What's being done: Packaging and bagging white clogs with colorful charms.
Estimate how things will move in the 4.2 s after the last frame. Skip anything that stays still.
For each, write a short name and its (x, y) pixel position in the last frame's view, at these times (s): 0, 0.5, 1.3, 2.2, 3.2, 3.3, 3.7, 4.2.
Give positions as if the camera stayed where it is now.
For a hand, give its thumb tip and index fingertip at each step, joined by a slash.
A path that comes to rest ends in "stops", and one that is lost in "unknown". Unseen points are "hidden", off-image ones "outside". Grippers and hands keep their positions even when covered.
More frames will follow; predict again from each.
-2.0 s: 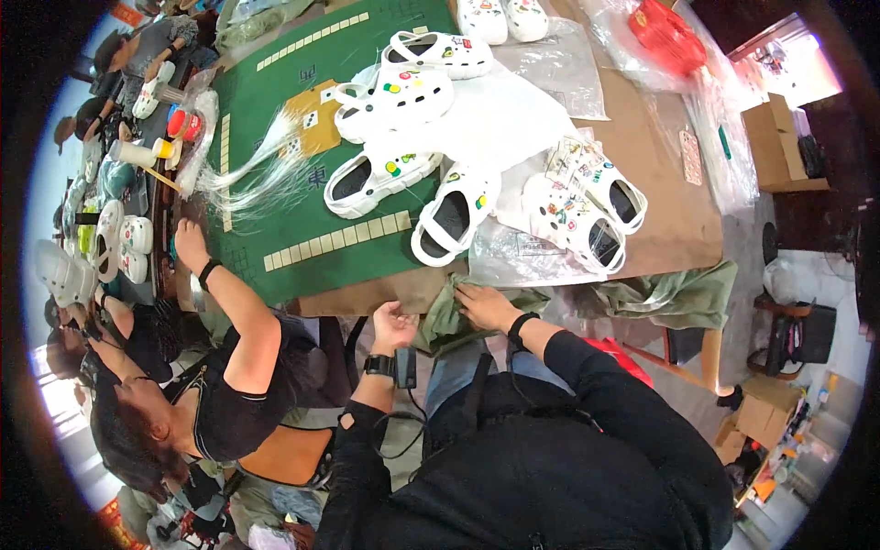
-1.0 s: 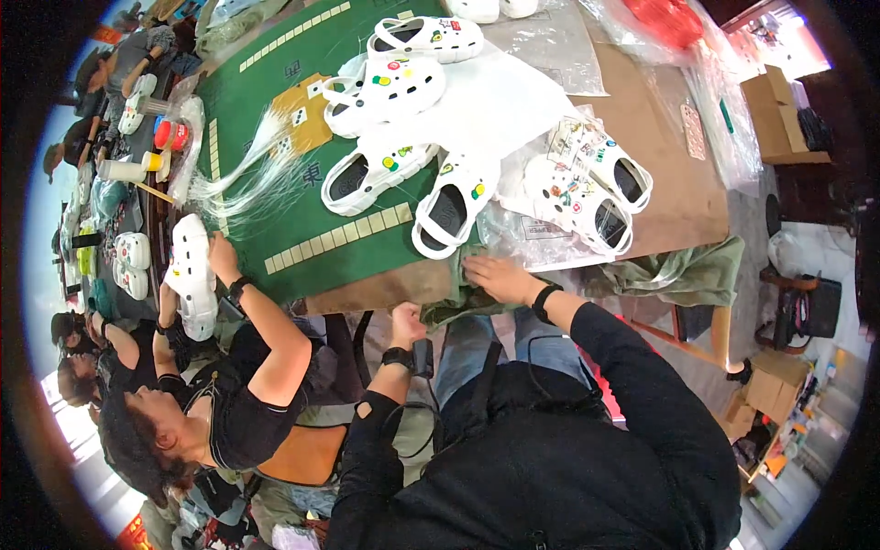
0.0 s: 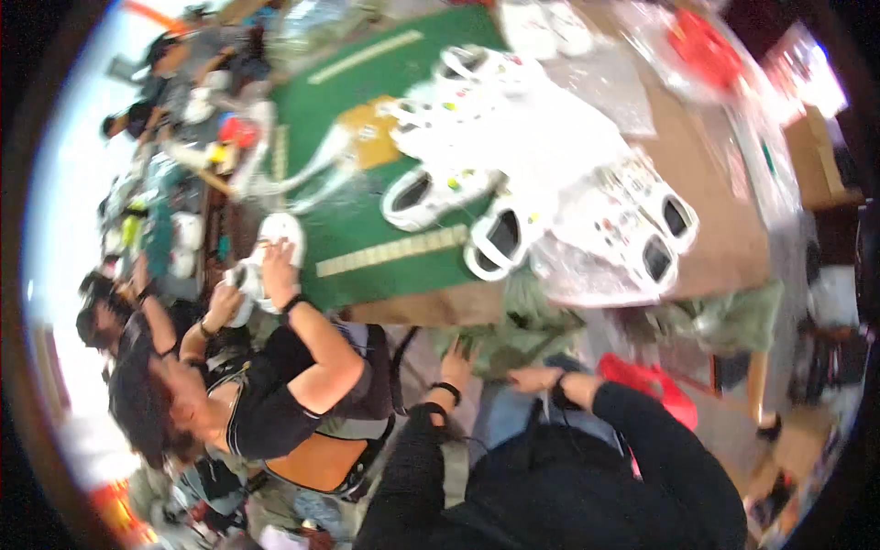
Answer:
green woven sack: (512, 334) (520, 345) (497, 372) (503, 341) (487, 347) (487, 349) (482, 355) (475, 348)
red plastic stool: (652, 389) (652, 389) (652, 389) (650, 410) (618, 405) (608, 395) (553, 381) (588, 341)
left hand: (467, 361)/(474, 341) (498, 413)/(497, 407) (429, 406)/(425, 399) (481, 353)/(479, 351) (470, 380)/(469, 375) (466, 378)/(464, 372) (472, 381)/(464, 383) (490, 374)/(481, 375)
right hand: (512, 390)/(508, 382) (554, 386)/(531, 358) (566, 426)/(576, 420) (641, 403)/(648, 395) (594, 442)/(596, 440) (625, 480)/(625, 476) (641, 455)/(640, 453) (647, 335)/(647, 336)

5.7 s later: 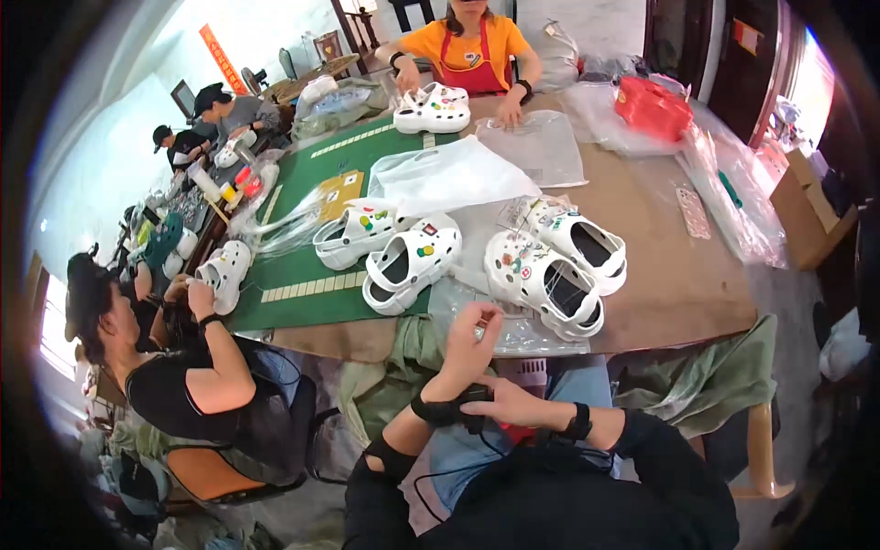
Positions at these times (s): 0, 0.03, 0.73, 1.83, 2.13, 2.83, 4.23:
frosted white plastic bag: (454, 176) (454, 176) (443, 170) (526, 95) (534, 93) (519, 141) (439, 92)
frosted white plastic bag: hidden hidden hidden (420, 183) (420, 183) (420, 183) (543, 93)
left hand: (498, 320)/(497, 311) (492, 316)/(490, 304) (421, 291)/(411, 287) (418, 298)/(408, 294) stops
right hand: (463, 412)/(455, 391) (468, 411)/(458, 389) (467, 196)/(457, 189) (531, 56)/(523, 46) (574, 50)/(578, 46) (527, 166)/(534, 168) (581, 123)/(581, 119)

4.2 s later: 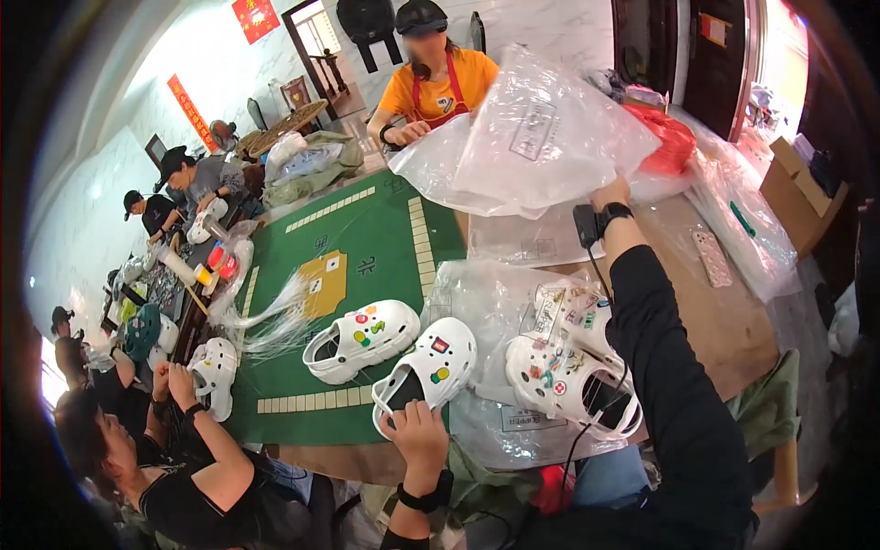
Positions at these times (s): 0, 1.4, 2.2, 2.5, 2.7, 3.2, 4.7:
white clog with pineapple and red charms: (428, 371) (436, 373) (408, 373) (403, 360) (389, 359) (366, 241) (372, 251)
white clog with pineapple and green charms: (362, 340) (362, 340) (366, 335) (373, 321) (363, 315) (396, 210) (414, 218)
pair of white clogs with cartoon charms: (571, 360) (571, 360) (584, 356) (586, 351) (579, 354) (586, 355) (574, 382)
clear printed plastic bag: (509, 309) (509, 309) (509, 309) (509, 309) (509, 309) (509, 309) (530, 342)
frosted white plastic bag: (550, 137) (541, 211) stops
left hand: (437, 412)/(426, 413) (436, 399)/(425, 397) (402, 354)/(334, 335) (383, 337)/(372, 331) (371, 331)/(354, 312) (368, 232)/(367, 214) (545, 426)/(529, 396)
right hand: (597, 170)/(596, 164) (595, 284)/(599, 282) (612, 413)/(606, 400) (617, 418)/(608, 409) (615, 416)/(607, 410) (635, 406)/(619, 404) (596, 420)/(598, 410)

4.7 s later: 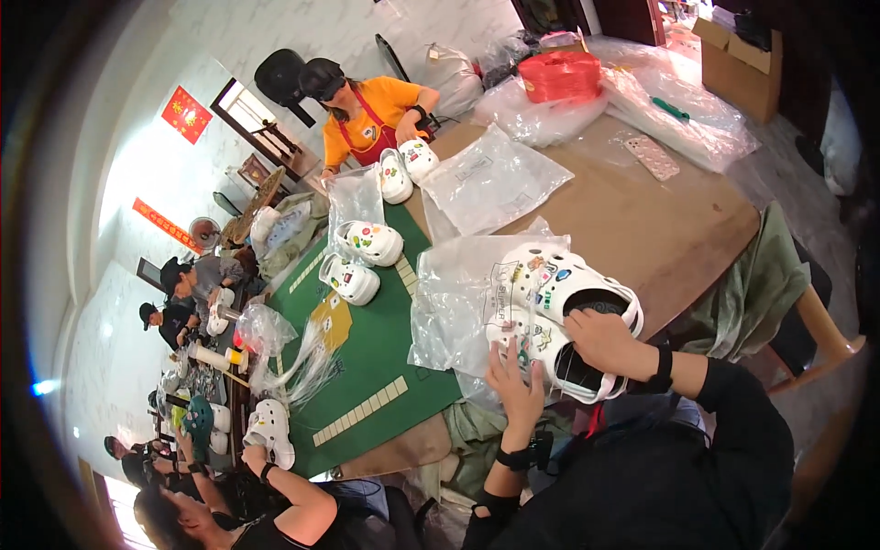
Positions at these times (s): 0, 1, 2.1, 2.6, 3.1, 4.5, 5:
pair of white clogs with cartoon charms: (561, 319) (553, 324) (518, 326) (521, 327) (519, 330) (507, 309) (506, 309)
left hand: (536, 362)/(510, 342) (526, 372)/(502, 355) (513, 382)/(508, 369) (481, 384)/(484, 371) (476, 387)/(480, 374) (509, 529)/(517, 537) (478, 527)/(489, 535)
right hand: (578, 341)/(574, 330) (573, 343)/(572, 329) (559, 337)/(548, 298) (590, 356)/(560, 281) (591, 354)/(579, 308) (571, 342)/(581, 296) (568, 353)/(575, 299)

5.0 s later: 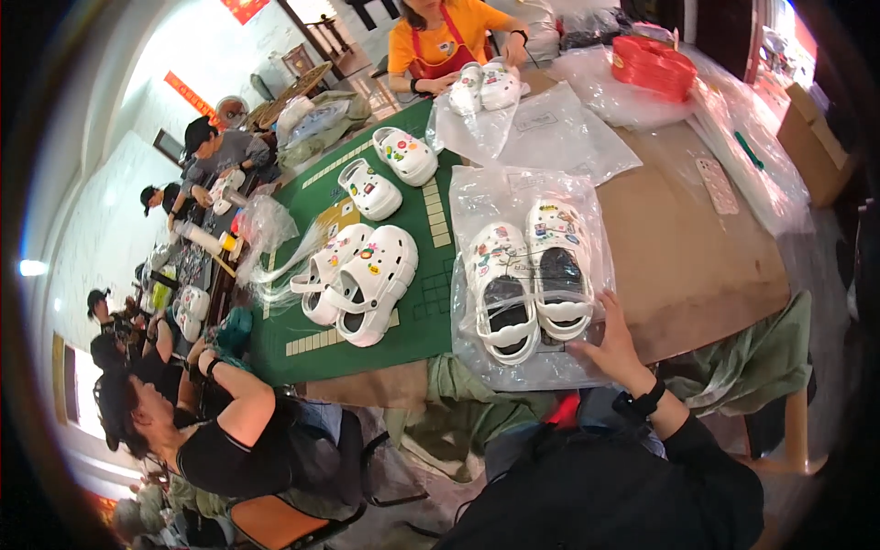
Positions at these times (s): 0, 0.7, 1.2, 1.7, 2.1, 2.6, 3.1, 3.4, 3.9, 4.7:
pair of white clogs with cartoon charms: (529, 278) (529, 278) (532, 279) (536, 270) (545, 274) (543, 275) (531, 264) (532, 254) stops
left hand: (425, 484)/(432, 495) (441, 450)/(443, 459) (476, 377)/(461, 343) (497, 343)/(482, 318) (485, 340)/(482, 336) (483, 342)/(477, 342) (489, 345)/(483, 347) stops
right hand: (575, 346)/(602, 296) (572, 350)/(596, 300) (572, 342)/(600, 306) (587, 322)/(608, 317) (613, 310)/(621, 296) (543, 373)/(550, 370) (529, 353)/(532, 342) (525, 354)/(526, 326) (551, 366)/(546, 350) (584, 320)/(597, 314)

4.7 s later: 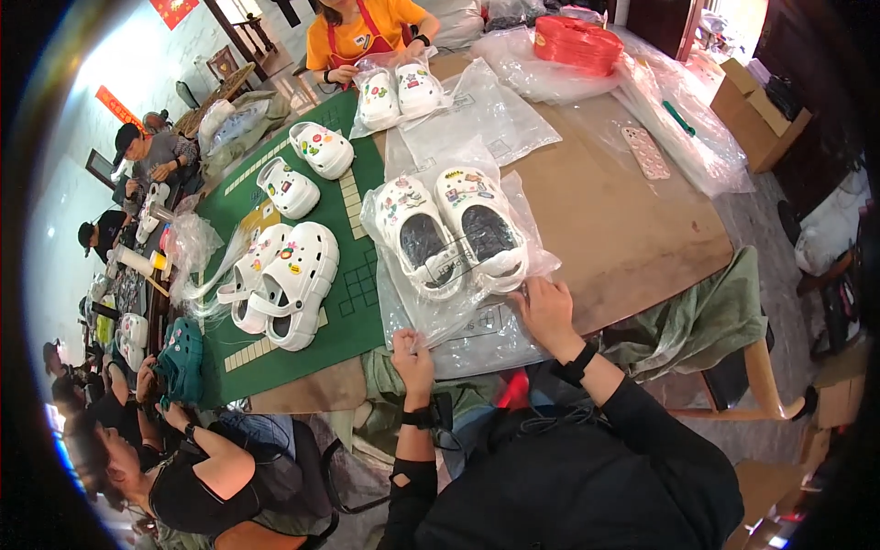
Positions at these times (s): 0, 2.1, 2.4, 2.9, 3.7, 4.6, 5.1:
green woven sack: (426, 406) (426, 406) (426, 406) (426, 406) (408, 399) (376, 387) (381, 415)
pair of white clogs with cartoon charms: (451, 231) (447, 222) (447, 233) (450, 273) (451, 264) (383, 466) (416, 437)
clear printed plastic bag: (454, 245) (458, 242) (458, 249) (460, 280) (454, 266) (379, 468) (419, 440)
left hand: (419, 335)/(416, 334) (396, 336)/(394, 314) (445, 334)/(452, 308) (490, 381)/(493, 356) (389, 437)/(362, 465) (365, 442)/(379, 434) (367, 471)/(371, 456)
right hand: (516, 295)/(529, 288) (530, 310)/(540, 284) (512, 332)/(512, 291) (513, 312)/(484, 304) (512, 322)/(512, 238) (446, 475)/(386, 437) (445, 454)/(395, 445)

